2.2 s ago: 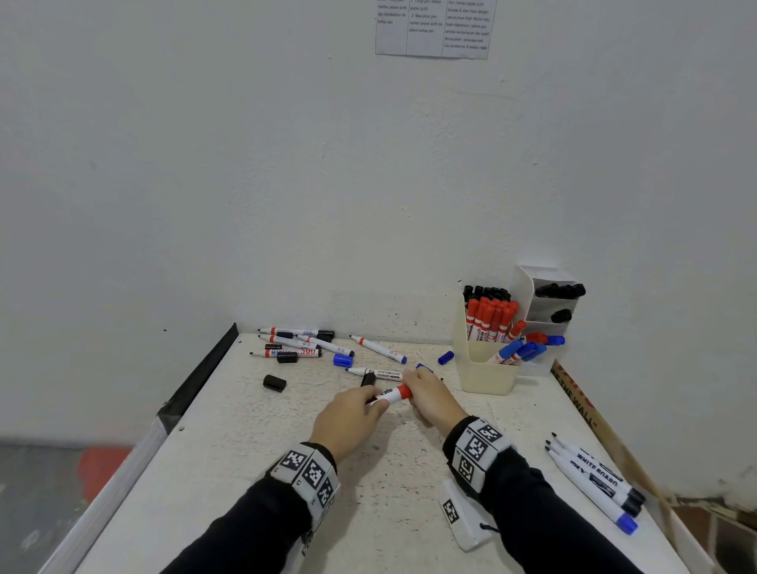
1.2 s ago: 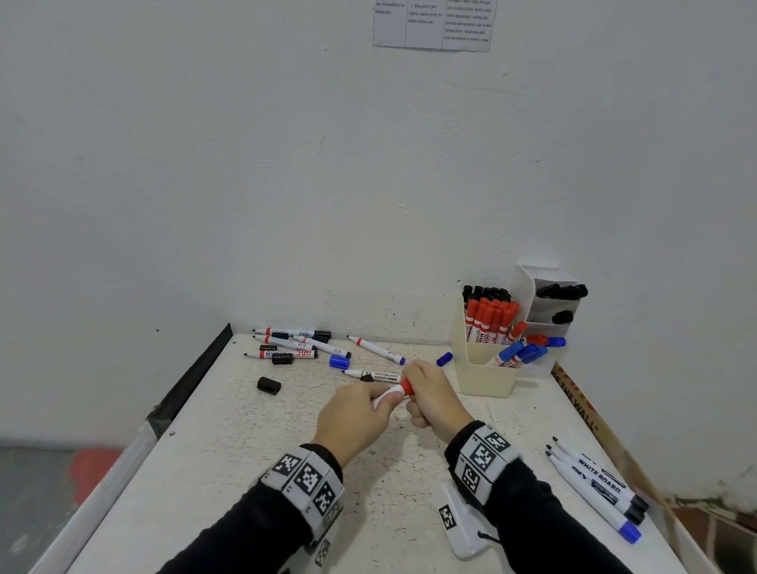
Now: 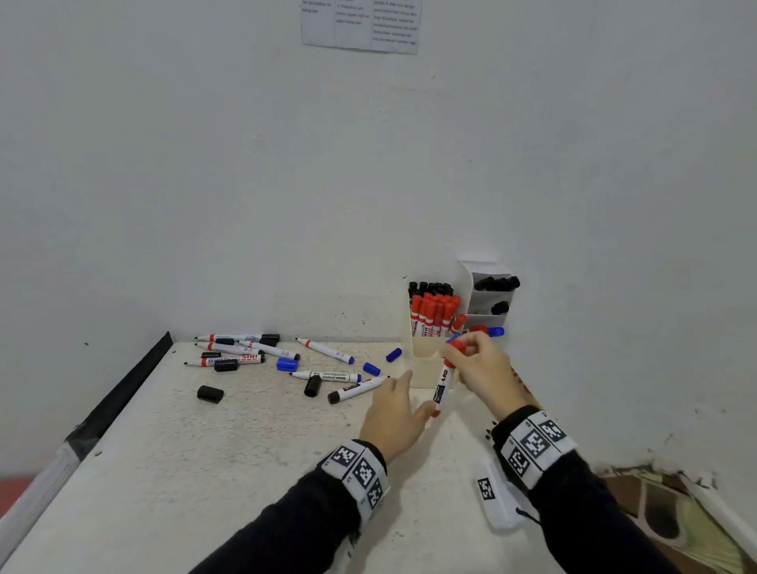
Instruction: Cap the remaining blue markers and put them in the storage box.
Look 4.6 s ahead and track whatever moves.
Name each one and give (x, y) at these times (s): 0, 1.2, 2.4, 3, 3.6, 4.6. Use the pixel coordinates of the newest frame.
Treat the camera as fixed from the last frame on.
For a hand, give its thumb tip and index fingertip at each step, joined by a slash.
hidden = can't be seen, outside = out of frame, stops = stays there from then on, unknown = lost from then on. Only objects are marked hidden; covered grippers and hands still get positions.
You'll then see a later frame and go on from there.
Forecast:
white marker with red cap: (445, 378) (502, 326) (474, 329) stops
thick blue whiteboard marker: hidden (495, 453) (333, 397) (254, 413) (231, 409) (235, 377)
left hand: (431, 397)/(411, 367) (456, 440)/(468, 429) (333, 363)/(347, 370) (268, 394)/(262, 391) (243, 386)/(236, 385) (241, 377)/(254, 381)
right hand: (443, 344)/(451, 343) (522, 326)/(519, 313) (495, 348)/(480, 332) (498, 349)/(481, 330) (428, 289)/(411, 293) (287, 374)/(284, 375)

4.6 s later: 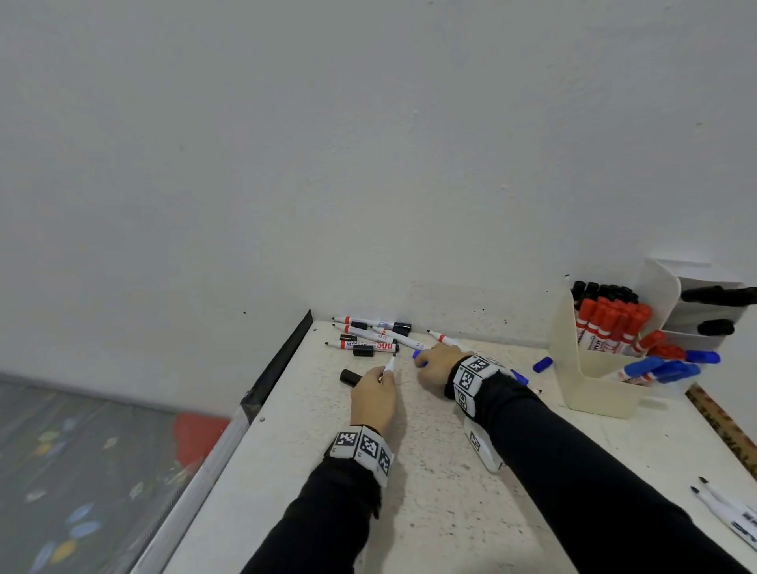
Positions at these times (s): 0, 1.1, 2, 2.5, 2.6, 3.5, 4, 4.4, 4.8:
thick blue whiteboard marker: (388, 372) (412, 376) (436, 381) (463, 385) (468, 388) (485, 400) (491, 402) (504, 400) (665, 311)
large blue marker cap: (419, 355) (435, 361) (461, 371) (489, 380) (490, 383) (499, 392) (503, 399) (523, 393) (718, 301)
left hand: (385, 369)/(395, 373) (420, 386)/(417, 364) (448, 391)/(441, 378) (473, 382)/(467, 373) (480, 388)/(469, 384) (505, 394)/(487, 425) (510, 396)/(495, 429) (524, 394)/(500, 420) (539, 422)/(520, 385)
right hand: (426, 370)/(420, 369) (441, 359)/(433, 344) (468, 368)/(459, 360) (482, 353)/(493, 372) (483, 356)/(491, 375) (501, 373)/(508, 384) (503, 377)/(511, 390) (519, 374)/(529, 384) (704, 285)/(705, 294)

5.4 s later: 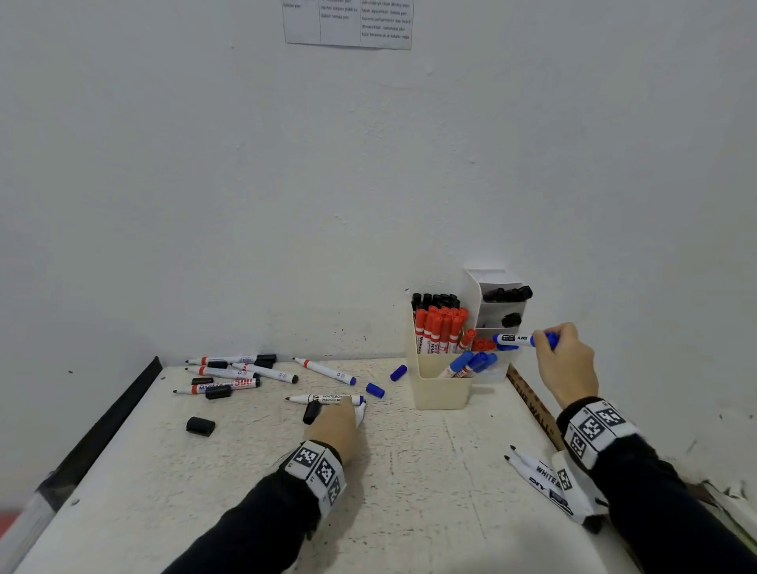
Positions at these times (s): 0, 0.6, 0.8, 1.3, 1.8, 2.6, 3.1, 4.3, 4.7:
thick blue whiteboard marker: (523, 340) (505, 342) (510, 340) (506, 344) (505, 339) (504, 342) stops
large blue marker cap: (546, 340) (507, 342) (512, 340) (507, 344) (506, 339) (505, 342) (502, 342) stops
thick black whiteboard marker: (358, 417) (342, 426) (339, 426) (341, 427) (341, 426) (341, 425) (341, 426) (227, 425) (231, 438)
left hand: (352, 430)/(349, 405) (351, 438)/(340, 429) (349, 438)/(338, 430) (351, 439)/(340, 429) (351, 439)/(339, 427) (351, 441)/(339, 427) (351, 438)/(337, 426) (227, 428)/(228, 437) (249, 425)/(243, 438)
right hand: (540, 330)/(546, 338) (502, 341)/(511, 338) (507, 338)/(517, 334) (523, 358)/(512, 336) (509, 339)/(517, 336) (511, 345)/(510, 336) (513, 343)/(510, 339) (407, 314)/(393, 314) (331, 414)/(312, 393)

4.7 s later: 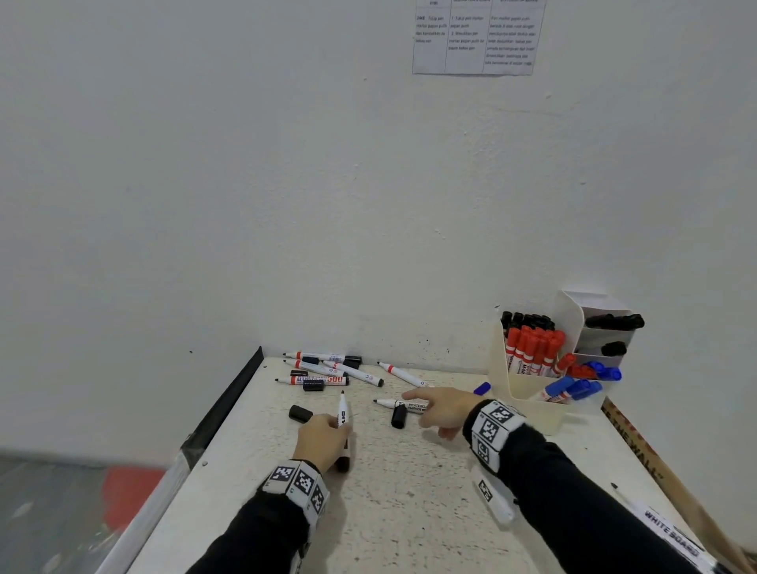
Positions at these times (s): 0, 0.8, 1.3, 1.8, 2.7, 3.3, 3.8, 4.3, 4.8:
thick black whiteboard marker: (343, 428) (347, 422) (360, 413) (372, 417) (363, 409) (364, 411) (385, 417) (397, 405) (411, 417)
large black marker cap: (399, 415) (399, 425) (396, 375) (390, 399) (376, 393) (377, 395) (399, 407) (419, 394) (426, 410)
thin uncapped blue marker: (405, 405) (405, 405) (405, 405) (405, 405) (405, 463) (464, 393) (474, 404) stops
left hand: (347, 420)/(345, 431) (347, 411)/(348, 416) (360, 412)/(358, 403) (364, 421)/(374, 422) (354, 412)/(372, 387) (353, 412)/(368, 389) (381, 420)/(386, 403) (403, 408)/(404, 394) (418, 413)/(403, 419)
right hand: (423, 421)/(402, 398) (396, 440)/(393, 417) (392, 381)/(393, 365) (395, 399)/(385, 389) (406, 465)/(404, 453) (472, 408)/(469, 397) (399, 377)/(407, 406) (416, 373)/(421, 387) (425, 390)/(426, 405)

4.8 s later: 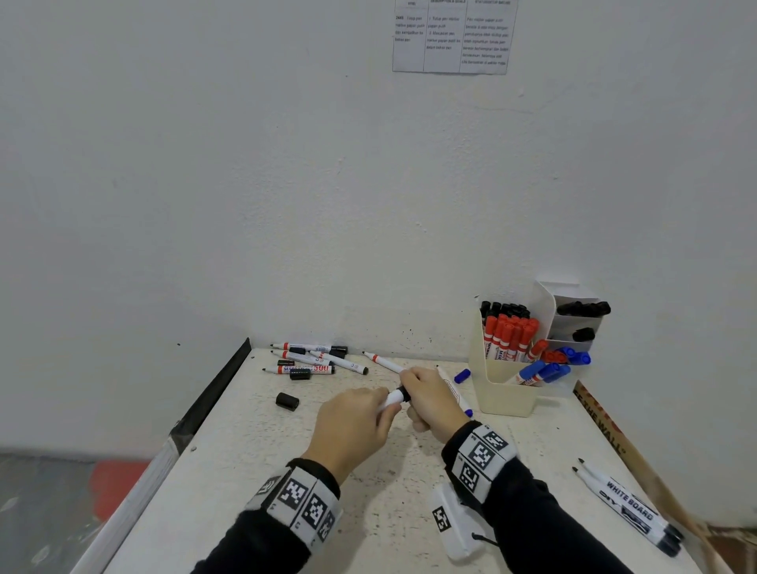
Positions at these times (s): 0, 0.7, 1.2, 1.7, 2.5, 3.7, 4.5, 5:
thick black whiteboard marker: (392, 399) (396, 403) (395, 384) (569, 315) (583, 335) stops
large black marker cap: (406, 393) (406, 396) (409, 377) (596, 298) (578, 335) stops
large black marker cap: (287, 401) (287, 401) (287, 401) (290, 402) (352, 390) (311, 387) (364, 417) (395, 428)
thick black whiteboard marker: (626, 511) (626, 511) (626, 511) (626, 511) (626, 511) (626, 511) (590, 482) (570, 466)
left hand: (398, 395)/(384, 401) (402, 398)/(390, 414) (400, 376)/(399, 390) (293, 397)/(290, 389) (357, 389)/(356, 386) (321, 386)/(319, 380) (365, 406)/(368, 402) (395, 419)/(395, 412)
right hand: (405, 375)/(406, 388) (407, 375)/(408, 392) (408, 353)/(410, 371) (592, 295)/(594, 283) (588, 341)/(583, 334) (550, 279)/(537, 274) (570, 466)/(571, 450) (578, 471)/(578, 459)

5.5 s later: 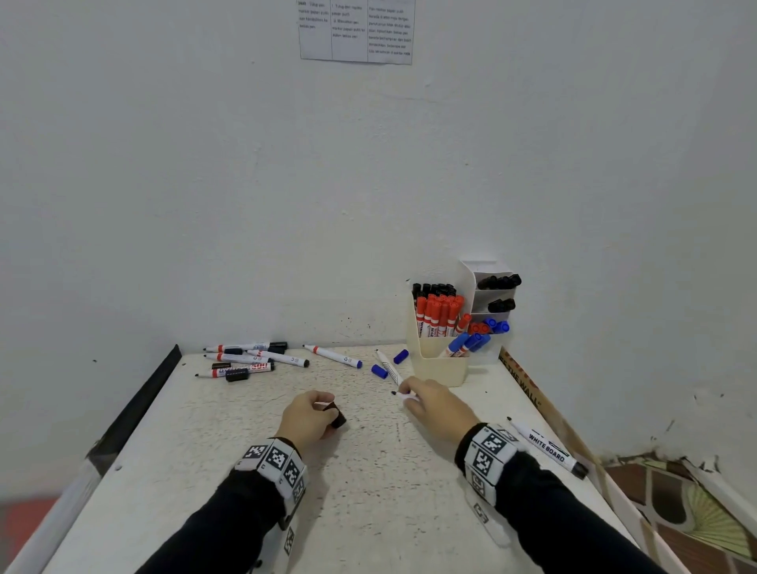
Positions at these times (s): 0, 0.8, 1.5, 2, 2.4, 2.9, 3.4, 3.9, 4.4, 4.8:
large black marker cap: (335, 415) (340, 406) (353, 384) (353, 388) (362, 389) (362, 395) (363, 392) (364, 392) (376, 378) (475, 282)
thick black whiteboard marker: (408, 398) (366, 448) (320, 404) (318, 403) (329, 397) (332, 400) (336, 396) (343, 393) (351, 386) (451, 297)
left hand: (332, 410)/(334, 399) (336, 399)/(326, 383) (328, 404)/(333, 403) (333, 409)/(329, 396) (337, 398)/(339, 379) (349, 396)/(338, 417) (354, 391)/(337, 418) (359, 388)/(338, 420) (369, 379)/(368, 390) (408, 378)/(392, 371)
right hand: (406, 395)/(399, 392) (336, 417)/(324, 384) (360, 370)/(353, 371) (346, 371)/(348, 382) (358, 374)/(360, 379) (359, 366)/(359, 387) (361, 372)/(360, 384) (362, 369)/(364, 383) (372, 353)/(374, 370) (469, 275)/(473, 266)

